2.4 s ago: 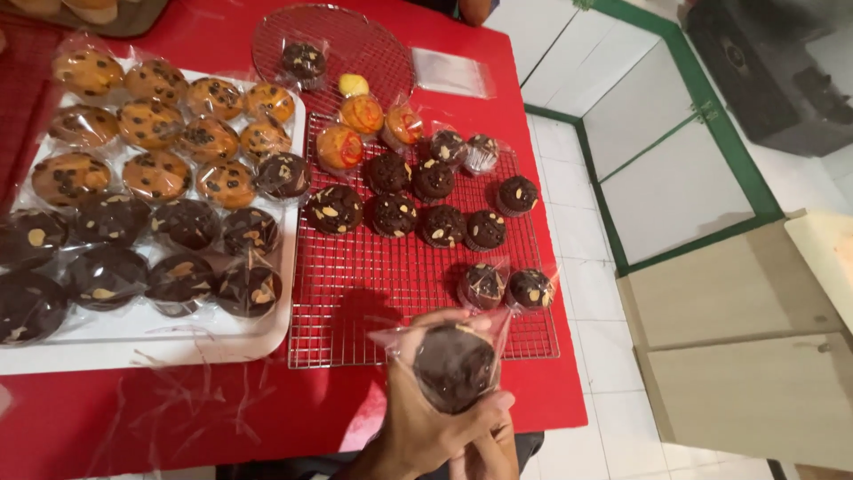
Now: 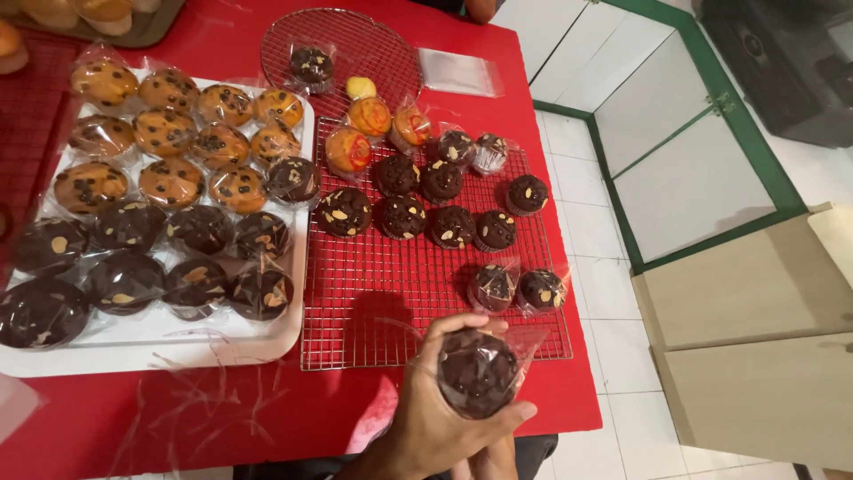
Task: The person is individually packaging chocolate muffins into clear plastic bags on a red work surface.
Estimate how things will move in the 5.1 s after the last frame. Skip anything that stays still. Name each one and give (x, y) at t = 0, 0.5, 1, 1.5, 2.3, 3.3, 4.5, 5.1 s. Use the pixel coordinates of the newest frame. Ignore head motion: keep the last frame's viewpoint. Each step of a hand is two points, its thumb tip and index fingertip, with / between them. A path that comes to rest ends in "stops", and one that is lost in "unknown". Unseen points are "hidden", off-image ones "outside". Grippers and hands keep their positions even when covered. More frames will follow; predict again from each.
chocolate muffin in clear plastic bag: (477, 372) (466, 371) (468, 366) (481, 355) (502, 359) (490, 348) (505, 354) (445, 331)
left hand: (528, 413)/(485, 323) (508, 432)/(457, 315) (443, 415)/(418, 362) (445, 388)/(427, 370) (450, 397)/(448, 398) (468, 394)/(438, 361) (454, 409)/(441, 385) (482, 361)/(457, 296)

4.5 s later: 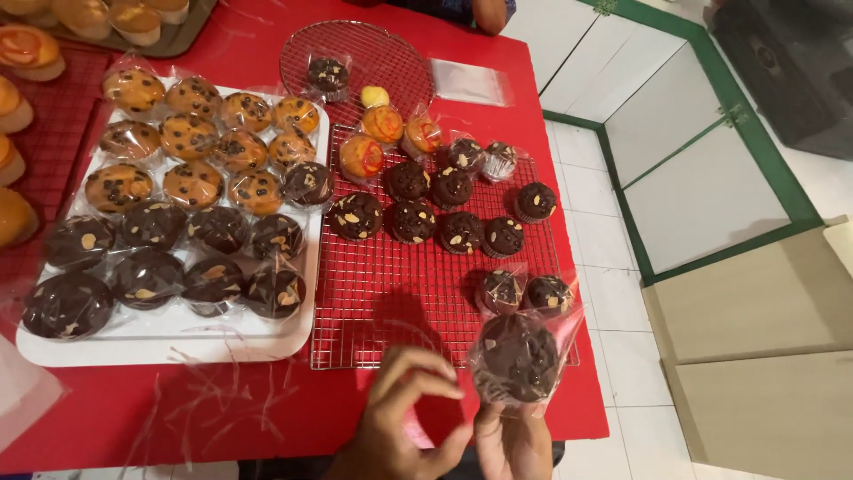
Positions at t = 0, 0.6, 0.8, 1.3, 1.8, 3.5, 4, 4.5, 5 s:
chocolate muffin in clear plastic bag: (514, 359) (456, 333) (456, 330) (454, 337) (458, 341) (466, 355) (455, 340) (473, 366) (503, 346)
left hand: (465, 408)/(453, 384) (493, 360)/(469, 297) (489, 374)/(463, 292) (501, 368)/(452, 298) (502, 380)/(469, 305) (509, 391)/(476, 321) (496, 386)/(476, 313) (499, 405)/(461, 318) (446, 388)/(449, 380)
right hand: (535, 397)/(528, 344) (504, 397)/(488, 369) (487, 400)/(472, 383) (489, 397)/(482, 394) (494, 397)/(494, 344) unknown

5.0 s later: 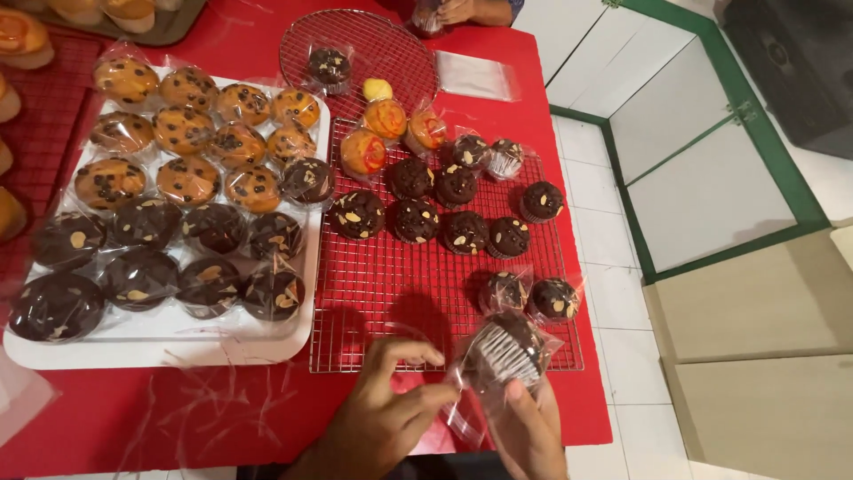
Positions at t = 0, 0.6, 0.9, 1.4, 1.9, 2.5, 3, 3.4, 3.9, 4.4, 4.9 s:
chocolate muffin in clear plastic bag: (507, 353) (514, 335) (511, 343) (514, 342) (526, 339) (518, 345) (507, 332) (513, 335) (509, 342) (543, 328) (538, 344)
left hand: (447, 397)/(451, 390) (464, 398)/(469, 384) (458, 391)/(468, 373) (457, 387)/(455, 367) (454, 358)/(440, 365) (440, 341)/(423, 335) (422, 357)/(442, 341) (449, 384)/(457, 370) (443, 411)/(445, 398) (370, 432)/(369, 423) (368, 416)/(364, 406)
right hand: (509, 385)/(495, 340) (517, 362)/(495, 320) (524, 382)/(492, 334) (494, 373)/(488, 325) (496, 358)/(504, 315) (481, 359)/(491, 327) (483, 357)/(484, 331) (494, 361)/(481, 326) (504, 363)/(482, 334) (519, 357)/(529, 308) (513, 374)/(514, 322)

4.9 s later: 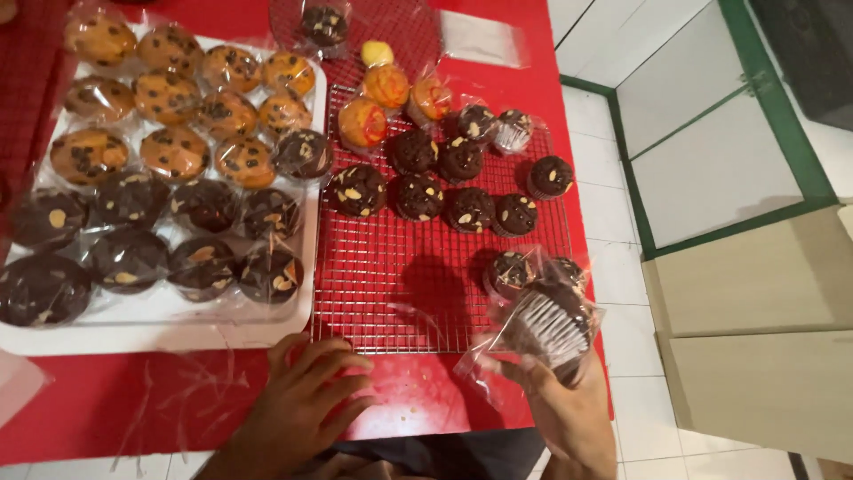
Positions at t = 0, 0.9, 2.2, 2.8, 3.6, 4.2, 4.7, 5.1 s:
chocolate muffin in clear plastic bag: (549, 327) (512, 371) (524, 375) (532, 369) (514, 363) (521, 368) (532, 378) (537, 399)
left hand: (372, 397)/(367, 386) (471, 452)/(469, 438) (474, 398)/(463, 398) (468, 390)/(454, 398) (468, 394)/(447, 395) (480, 404)/(462, 406) (490, 407)/(483, 403) (502, 417)/(473, 391)
right hand: (523, 358)/(523, 302) (494, 423)/(489, 363) (508, 430)/(530, 342) (517, 418)/(532, 442) (533, 433)/(531, 431) (533, 406)/(531, 361) (551, 396)/(539, 343) (559, 411)/(532, 365)

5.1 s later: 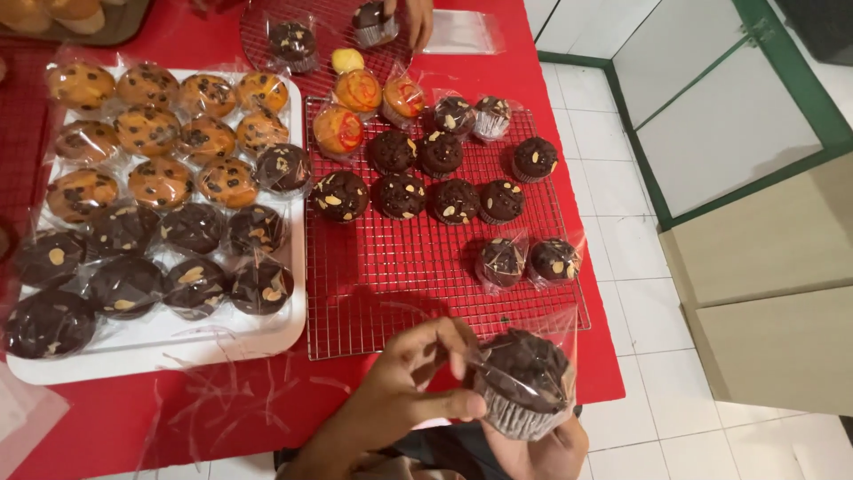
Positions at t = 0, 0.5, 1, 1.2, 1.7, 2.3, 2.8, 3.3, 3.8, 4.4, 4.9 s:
chocolate muffin in clear plastic bag: (524, 383) (487, 360) (449, 374) (442, 373) (433, 359) (430, 363) (415, 365) (386, 335) (369, 268) stops
left hand: (484, 403)/(455, 380) (450, 389)/(447, 344) (484, 423)/(433, 337) (475, 419)/(429, 335) (459, 407)/(422, 323) (433, 404)/(421, 323) (417, 408)/(407, 326) (399, 378)/(355, 288) (350, 398)/(358, 386) (335, 391)/(348, 385) (518, 390)/(533, 369)
right hand: (552, 392)/(522, 350) (501, 399)/(515, 346) (468, 418)/(496, 379) (463, 414)/(484, 373) (446, 404)/(452, 326) (443, 401)/(448, 338) (428, 414)/(434, 330) (409, 374)/(409, 303) (375, 299)/(393, 249) (382, 310)/(407, 246) (386, 388)/(380, 376)

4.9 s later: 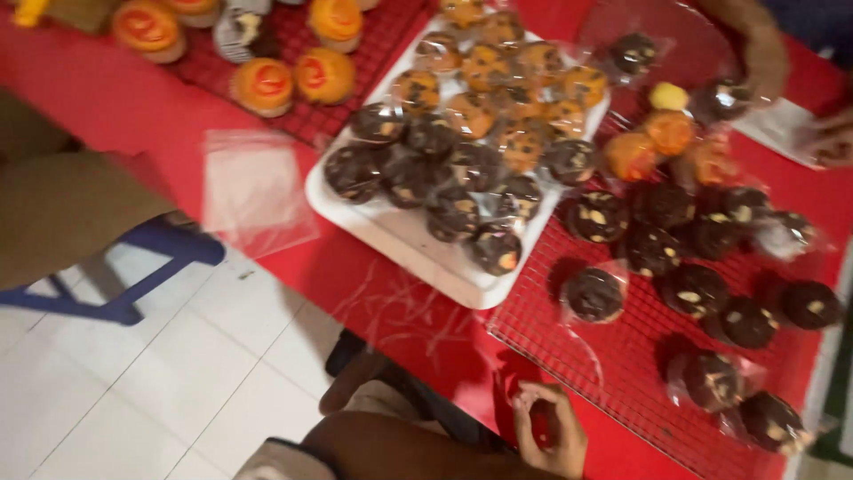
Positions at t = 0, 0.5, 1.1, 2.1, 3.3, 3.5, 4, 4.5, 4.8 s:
empty clear plastic bag: (256, 191) (256, 191) (250, 187) (144, 155) (359, 249) (414, 264) (533, 345) (570, 368) (573, 372)
left hand: outside (372, 269)/(375, 252) (267, 185)/(235, 159) (148, 188)/(151, 146) (327, 269)/(349, 223) (376, 281)/(415, 242) (515, 342)/(553, 336) (569, 373)/(599, 378) (574, 376)/(599, 381)
right hand: (523, 398)/(525, 385) (490, 398)/(489, 390) (493, 442)/(527, 401) (406, 341)/(398, 309) (426, 336)/(426, 301) (468, 337)/(467, 296) (520, 374)/(509, 360) (543, 397)/(537, 390) (531, 399)/(540, 403)

